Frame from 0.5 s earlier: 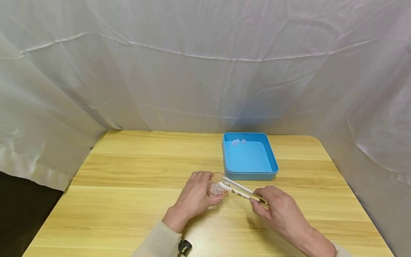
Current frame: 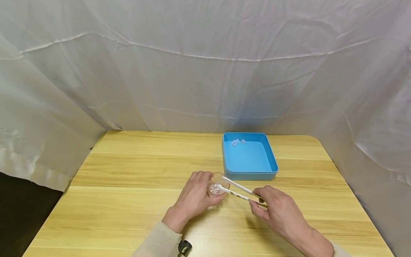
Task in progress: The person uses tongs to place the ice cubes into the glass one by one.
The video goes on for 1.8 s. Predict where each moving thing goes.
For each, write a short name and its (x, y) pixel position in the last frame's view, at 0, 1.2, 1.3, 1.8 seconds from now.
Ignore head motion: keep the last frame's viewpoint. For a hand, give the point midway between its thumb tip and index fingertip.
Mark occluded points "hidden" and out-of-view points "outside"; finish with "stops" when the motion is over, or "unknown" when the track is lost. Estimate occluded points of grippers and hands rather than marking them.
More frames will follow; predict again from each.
white-tipped tongs: (243, 192) (254, 159) (256, 153) (254, 143)
right hand: (254, 199) (266, 167) (268, 162) (265, 150)

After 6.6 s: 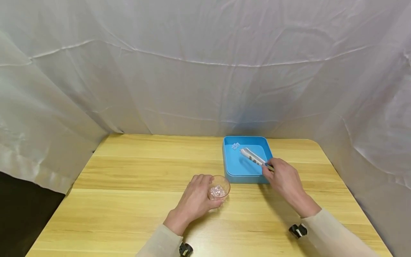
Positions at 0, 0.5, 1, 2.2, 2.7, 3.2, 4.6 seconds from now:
white-tipped tongs: (256, 158) (251, 170) (246, 186) (241, 193) (241, 192) (245, 183) (251, 145)
clear ice cube: (243, 150) (231, 158) (223, 175) (218, 190) hidden hidden hidden
right hand: (267, 168) (263, 179) (259, 195) (251, 200) (252, 199) (257, 190) (261, 153)

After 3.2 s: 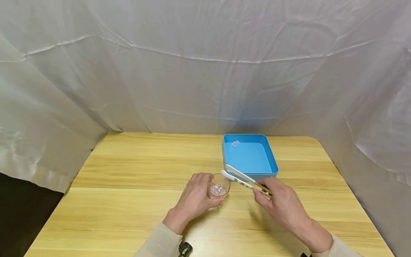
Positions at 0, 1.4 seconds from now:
white-tipped tongs: (245, 181) (251, 143)
right hand: (257, 188) (261, 151)

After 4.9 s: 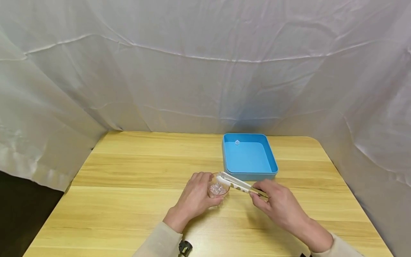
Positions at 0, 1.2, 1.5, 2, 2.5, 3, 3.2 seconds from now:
white-tipped tongs: (242, 186) (241, 189) (241, 189) (241, 189) (245, 179) (254, 149) (255, 145)
clear ice cube: (219, 176) (218, 186) hidden hidden hidden hidden hidden
right hand: (253, 193) (252, 197) (252, 197) (252, 197) (256, 187) (265, 159) (266, 153)

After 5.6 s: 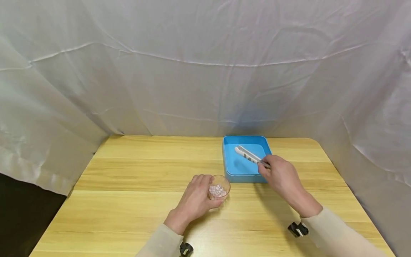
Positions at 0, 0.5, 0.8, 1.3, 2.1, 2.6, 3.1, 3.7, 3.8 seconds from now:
white-tipped tongs: (252, 156) (250, 165) (248, 169) (241, 184) (241, 193) (241, 193) (243, 190) (288, 159) (291, 160)
clear ice cube: (238, 148) (234, 153) (231, 158) (221, 173) (219, 184) hidden hidden hidden hidden
right hand: (261, 166) (261, 174) (259, 179) (253, 192) (253, 200) (252, 200) (254, 198) (295, 171) (299, 171)

